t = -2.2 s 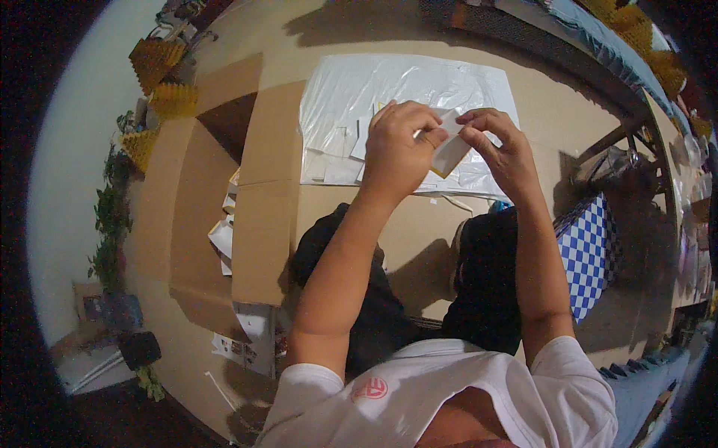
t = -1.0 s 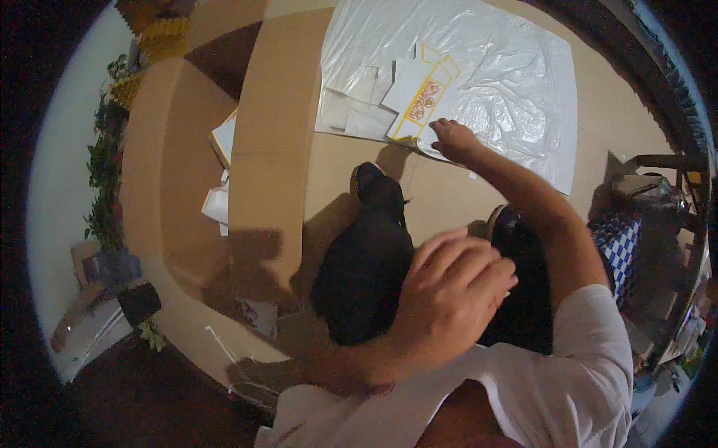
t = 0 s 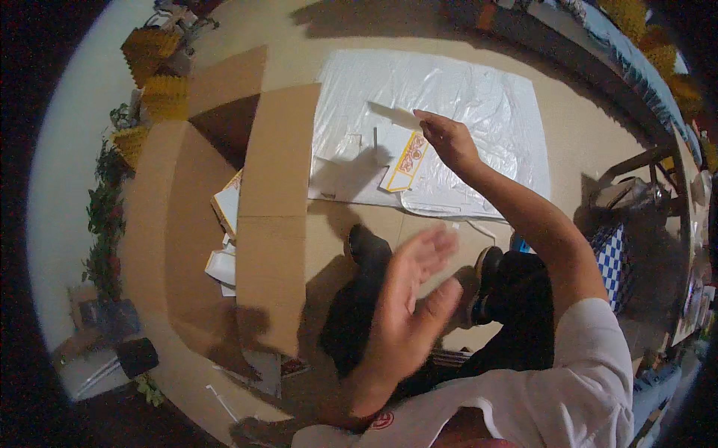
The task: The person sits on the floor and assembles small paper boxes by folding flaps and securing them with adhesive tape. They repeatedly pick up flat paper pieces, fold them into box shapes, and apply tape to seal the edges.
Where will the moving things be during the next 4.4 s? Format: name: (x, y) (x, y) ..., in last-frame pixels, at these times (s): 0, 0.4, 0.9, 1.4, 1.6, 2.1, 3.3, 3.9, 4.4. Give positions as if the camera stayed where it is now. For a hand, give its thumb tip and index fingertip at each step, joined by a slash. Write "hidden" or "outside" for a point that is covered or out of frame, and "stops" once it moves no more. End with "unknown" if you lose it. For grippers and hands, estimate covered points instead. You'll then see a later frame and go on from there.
white paper box blank with yellow border and orange pattern: (398, 114) (412, 134) (516, 143) (514, 197) (504, 205) (497, 224) (476, 142) (514, 115) (483, 121)
left hand: (457, 283)/(438, 228) (410, 185)/(416, 168) (443, 191)/(425, 157) (507, 98)/(488, 90) (490, 105)/(467, 88) (493, 108)/(463, 74) (429, 77)/(441, 72) (466, 95)/(477, 85) (419, 100)/(425, 92)
right hand: (429, 132)/(423, 117) (491, 223)/(457, 221) (573, 117)/(563, 98) (570, 129)/(548, 121) (572, 125)/(541, 119) (555, 125)/(514, 123) (517, 151)/(527, 129) (563, 135)/(564, 124) (534, 144)/(538, 132)

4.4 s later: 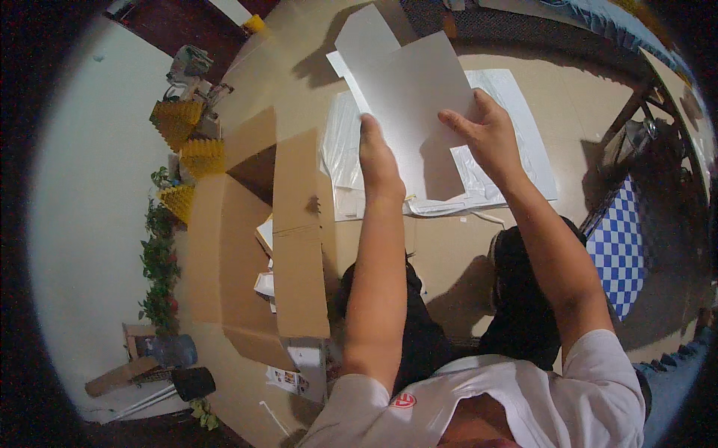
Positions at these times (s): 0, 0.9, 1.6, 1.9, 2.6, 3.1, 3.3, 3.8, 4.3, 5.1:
white paper box blank with yellow border and orange pattern: (408, 115) (358, 105) (348, 97) (350, 98) (389, 135) (450, 179) (448, 180) (445, 175) (453, 151) (420, 163)
left hand: (361, 118)/(374, 111) (334, 121)/(344, 109) (340, 121)/(350, 109) (307, 131)/(319, 118) (326, 118)/(336, 111) (421, 124)/(414, 118) (427, 128)/(416, 119) (428, 131)/(423, 126) (438, 136)/(432, 116) (374, 122)/(372, 110)
right hand: (446, 116)/(455, 107) (434, 122)/(466, 93) (422, 114)/(430, 125) (424, 130)/(428, 137) (448, 127)/(442, 123) (446, 109)/(435, 101) (448, 109)/(444, 103) (458, 107)/(457, 112) (457, 110)/(467, 111) (457, 135)/(458, 120)

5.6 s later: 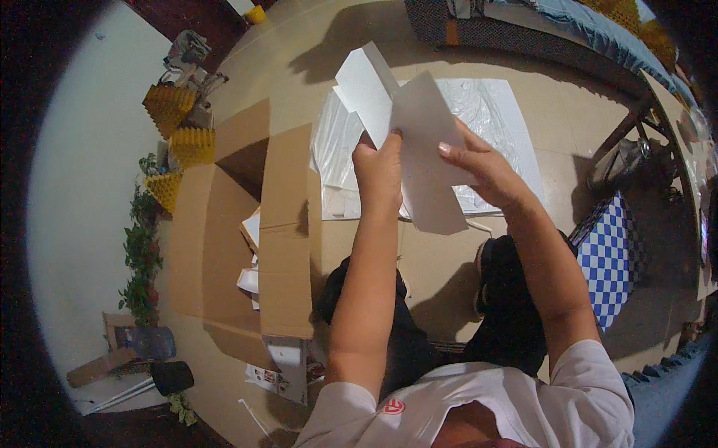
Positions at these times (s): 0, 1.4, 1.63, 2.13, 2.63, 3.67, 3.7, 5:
white paper box blank with yellow border and orange pattern: (409, 140) (358, 107) (348, 111) (372, 131) (430, 184) (439, 186) (441, 189) (447, 203)
left hand: (402, 129)/(393, 119) (373, 123)/(380, 110) (362, 125)/(373, 116) (336, 120)/(343, 121) (433, 151)/(428, 135) (433, 133)/(428, 129) (433, 133)/(429, 129) (449, 157)/(439, 145)
right hand: (441, 146)/(432, 114) (442, 151)/(434, 106) (435, 162)/(420, 115) (452, 134)/(448, 125) (473, 124)/(461, 118) (467, 125)/(456, 106) (464, 126)/(451, 109) (551, 129)/(542, 121)

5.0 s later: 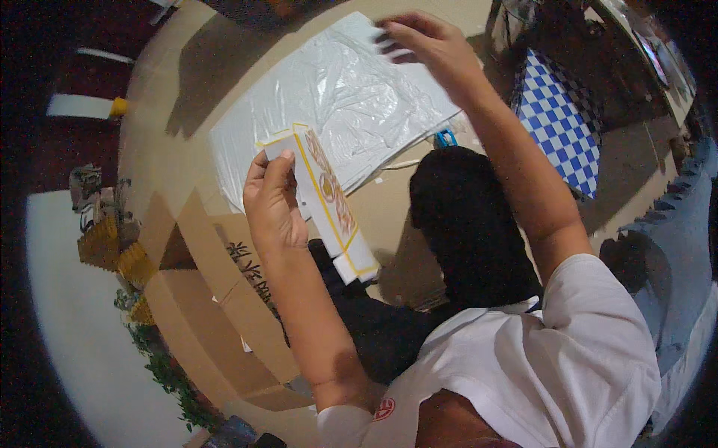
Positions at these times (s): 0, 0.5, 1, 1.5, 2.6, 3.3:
white paper box blank with yellow border and orange pattern: (321, 196) (376, 186) (380, 177) (381, 173) (378, 178) (402, 205)
left hand: (290, 153)/(279, 145) (377, 154)/(364, 146) (381, 144)/(367, 139) (365, 140)/(352, 137) (368, 129)/(360, 130) (394, 133)/(388, 138)
right hand: (392, 37)/(381, 35) (460, 158)/(461, 154) (457, 155)/(459, 160) (458, 164)/(458, 169) (380, 123)/(372, 88) (398, 123)/(396, 88)

